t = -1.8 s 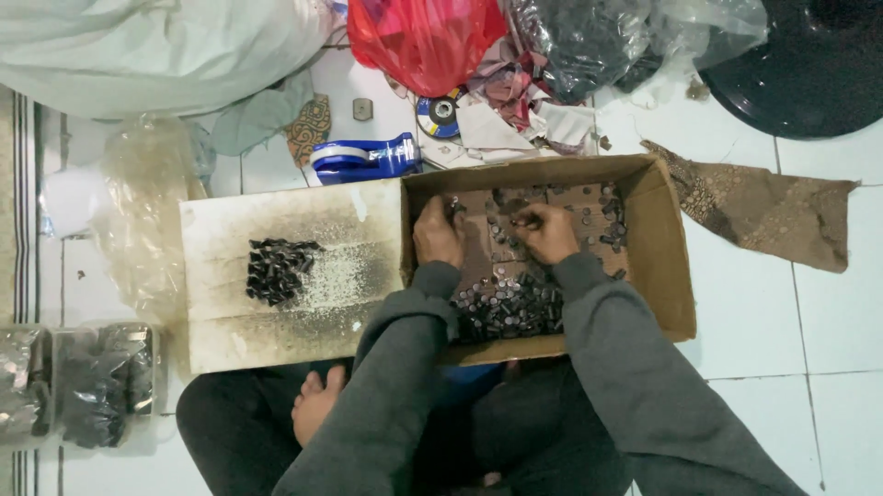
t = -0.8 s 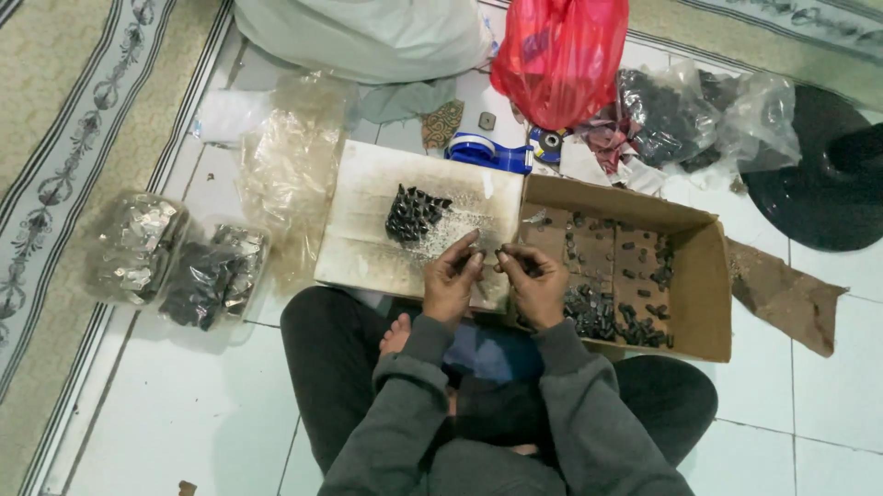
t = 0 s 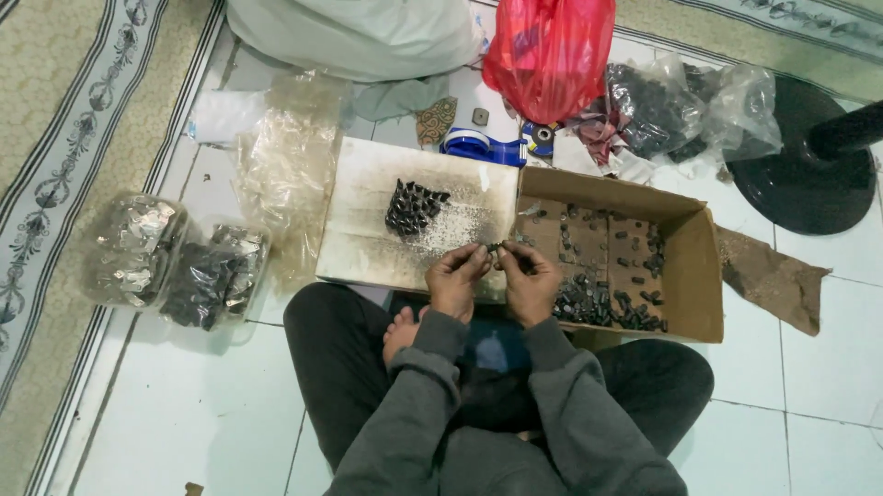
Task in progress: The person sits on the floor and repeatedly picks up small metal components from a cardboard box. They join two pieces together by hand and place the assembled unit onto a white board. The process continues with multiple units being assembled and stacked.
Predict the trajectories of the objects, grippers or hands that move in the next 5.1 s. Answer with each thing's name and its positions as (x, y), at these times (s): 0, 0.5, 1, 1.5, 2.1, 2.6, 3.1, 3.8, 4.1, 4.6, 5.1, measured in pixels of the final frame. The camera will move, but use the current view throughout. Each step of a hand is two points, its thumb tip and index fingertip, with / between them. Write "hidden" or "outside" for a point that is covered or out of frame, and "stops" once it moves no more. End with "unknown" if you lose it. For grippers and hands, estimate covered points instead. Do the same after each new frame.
small dark metal cylinder: (498, 247) (498, 251) (500, 255) (501, 264) (501, 253) (489, 246) (440, 233) hidden hidden hidden hidden
small round metal piece: (488, 248) (492, 253) (494, 255) (497, 263) (498, 253) (486, 246) (438, 234) hidden hidden hidden hidden
left hand: (482, 252)/(482, 249) (487, 252)/(481, 249) (491, 255)/(485, 252) (495, 264)/(488, 261) (499, 253)/(493, 247) (483, 247)/(479, 245) (439, 252)/(436, 249) (429, 262)/(424, 262) (500, 270)/(495, 264) (544, 282)/(541, 271) (517, 229)/(511, 222)
right hand: (501, 250)/(506, 243) (503, 254)/(501, 248) (503, 259)/(505, 253) (506, 267)/(500, 262) (510, 252)/(506, 248) (493, 251)/(494, 241) (447, 239)/(445, 227) (446, 242)/(449, 225) (578, 238)/(561, 259) (589, 255)/(587, 251) (560, 226)/(549, 221)

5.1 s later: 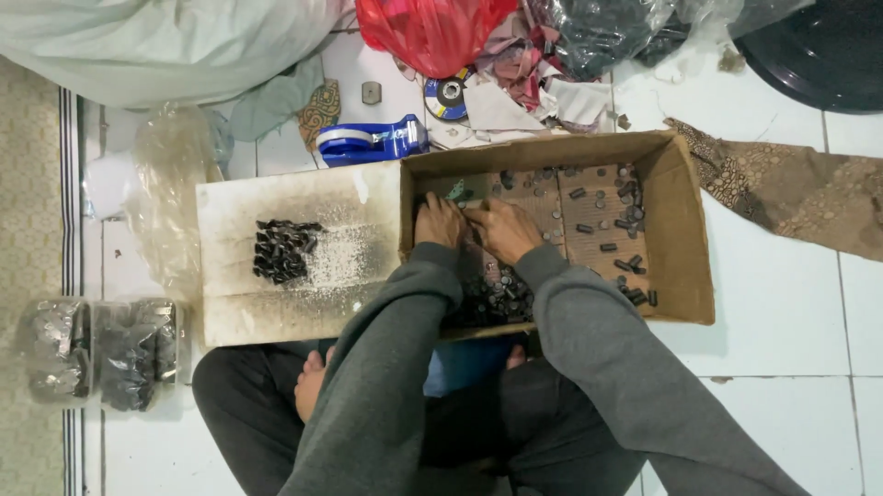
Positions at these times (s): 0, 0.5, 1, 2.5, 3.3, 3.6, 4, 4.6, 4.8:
small dark metal cylinder: hidden hidden (487, 241) (368, 318) (344, 292) (305, 282) (292, 275) hidden hidden
small round metal piece: hidden hidden (452, 259) (365, 319) (341, 293) (304, 284) (291, 279) hidden hidden
left hand: (450, 220)/(442, 213) (454, 220)/(446, 222) (455, 266)/(444, 259) (358, 324)/(356, 312) (337, 299)/(329, 297) (308, 311)/(309, 311) (306, 315)/(306, 320) (325, 324)/(314, 327) (359, 316)/(357, 313)
right hand: (476, 220)/(465, 215) (478, 226)/(474, 216) (485, 247)/(490, 238) (376, 321)/(373, 314) (350, 293)/(353, 282) (319, 283)/(314, 273) (311, 283)/(299, 262) (356, 263)/(353, 241) (480, 231)/(479, 217)

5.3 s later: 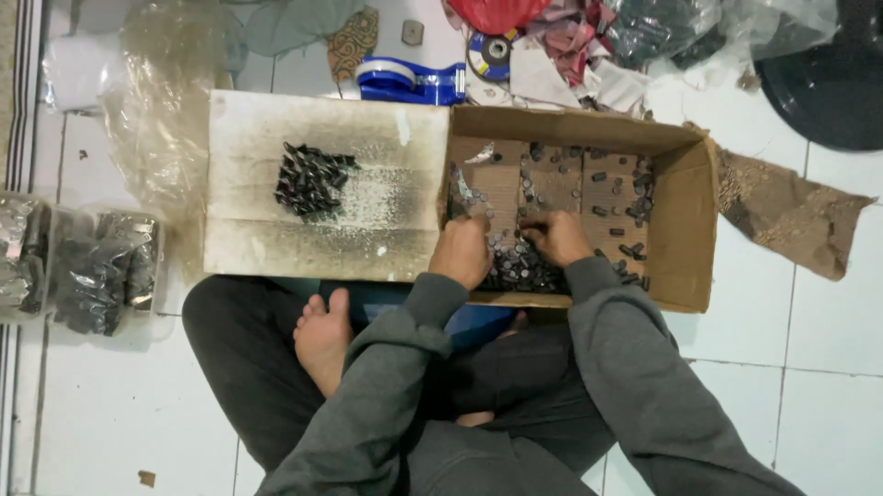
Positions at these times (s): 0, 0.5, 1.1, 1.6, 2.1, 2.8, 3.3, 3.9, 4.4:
small dark metal cylinder: hidden hidden (530, 212) (441, 227) (418, 231) (414, 231) (421, 234) (365, 236) (325, 226)
small round metal piece: hidden hidden (498, 227) (430, 221) (413, 229) (410, 230) (416, 234) (361, 238) (323, 228)
left hand: (481, 244)/(484, 231) (495, 257)/(494, 262) (493, 228)/(499, 225) (424, 230)/(431, 214) (406, 237)/(407, 223) (402, 240)/(403, 226) (413, 240)/(415, 227) (356, 247)/(346, 232) (331, 255)/(333, 261)
right hand: (525, 230)/(520, 224) (523, 228)/(520, 224) (533, 214)/(538, 207) (445, 233)/(455, 224) (423, 238)/(426, 229) (425, 240)/(428, 228) (421, 243)/(424, 231) (369, 237)/(372, 227) (337, 238)/(342, 237)

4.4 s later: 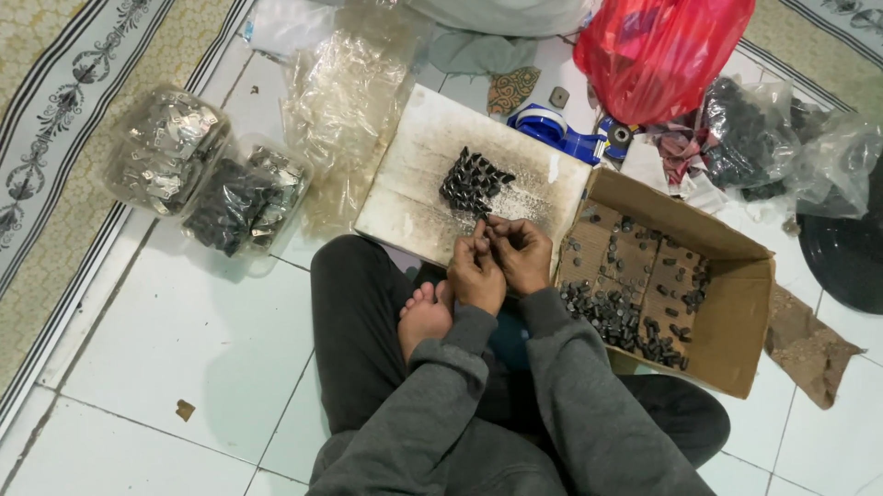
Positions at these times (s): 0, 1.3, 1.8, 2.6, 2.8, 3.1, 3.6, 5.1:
small dark metal cylinder: hidden hidden hidden hidden hidden (582, 270) (609, 267) (559, 256)
small round metal piece: hidden hidden hidden hidden hidden (591, 262) (596, 261) (553, 253)
left hand: (481, 245)/(486, 251) (592, 270)/(604, 271) (579, 273)/(574, 278) (585, 280)/(581, 278) (583, 271)/(575, 255) (589, 258)/(595, 257) (592, 262)/(590, 256) (553, 251)/(548, 242)
right hand: (491, 233)/(497, 234) (607, 283)/(610, 277) (588, 273)/(582, 267) (583, 286)/(581, 274) (580, 287)/(577, 277) (580, 293)/(579, 282) (607, 267)/(611, 264) (565, 265)/(567, 253)

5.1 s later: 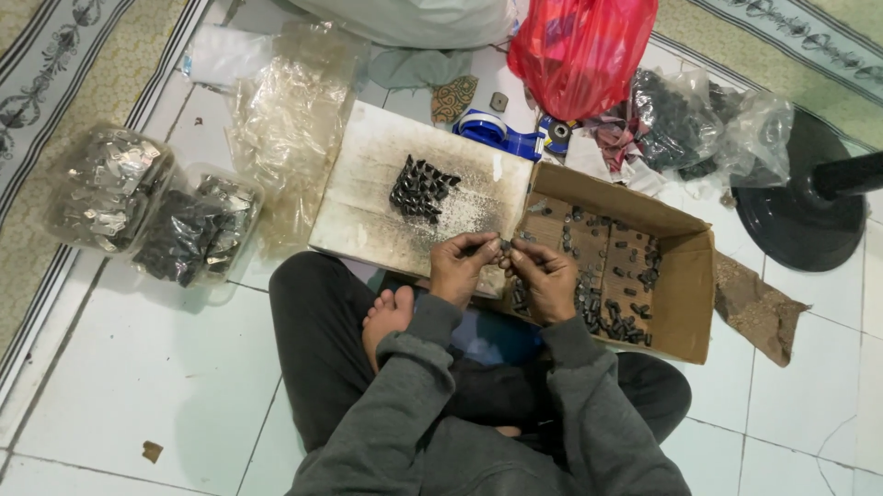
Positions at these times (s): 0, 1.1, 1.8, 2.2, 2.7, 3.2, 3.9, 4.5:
small dark metal cylinder: (508, 245) (502, 249) (500, 249) (494, 245) (449, 239) (425, 224) hidden hidden
small round metal piece: (501, 242) (498, 249) (496, 249) (490, 245) (445, 240) (422, 224) hidden hidden
left hand: (500, 240)/(496, 232) (495, 249)/(492, 244) (493, 248)/(488, 242) (487, 248)/(482, 242) (441, 247)/(434, 245) (416, 245)/(421, 244) (416, 254)/(417, 247) (535, 279)/(545, 278)
right hand: (514, 252)/(515, 241) (508, 250)/(504, 244) (505, 249)/(502, 249) (499, 247)/(498, 245) (452, 244)/(454, 240) (437, 241)/(432, 232) (448, 254)/(446, 244) (574, 274)/(577, 270)

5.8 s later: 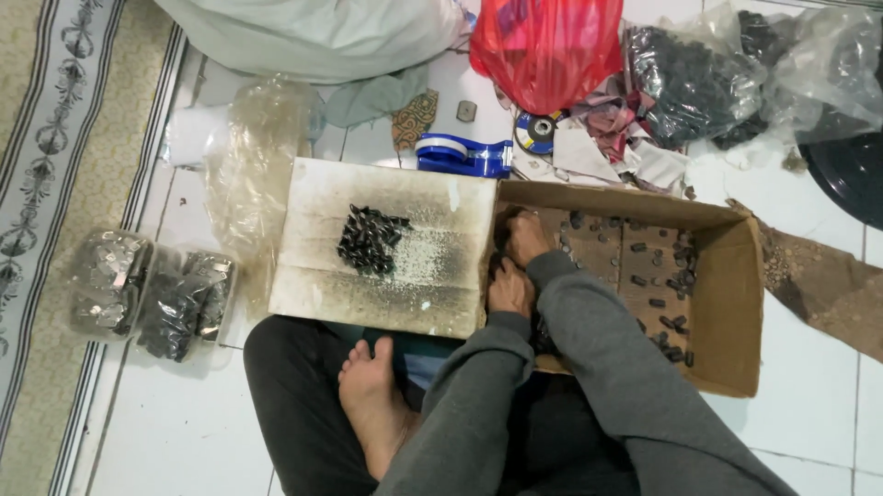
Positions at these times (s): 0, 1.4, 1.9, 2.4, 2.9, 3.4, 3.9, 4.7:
small dark metal cylinder: hidden (468, 291) (454, 299) (458, 301) (455, 311) (447, 303) (443, 310) (401, 244)
small round metal piece: hidden (457, 287) (451, 295) (449, 298) (450, 309) (444, 302) (439, 310) (397, 246)
left hand: (520, 273)/(505, 258) (451, 294)/(449, 285) (445, 301)/(444, 292) (444, 301)/(444, 292) (446, 312)/(444, 301) (440, 306)/(440, 295) (437, 312)/(435, 300) (395, 293)/(395, 287)
right hand: (510, 237)/(507, 229) (473, 298)/(479, 289) (458, 303)/(463, 296) (466, 304)/(468, 294) (461, 311)/(459, 306) (452, 309)/(452, 297) (444, 313)/(448, 302) (419, 249)/(417, 225)

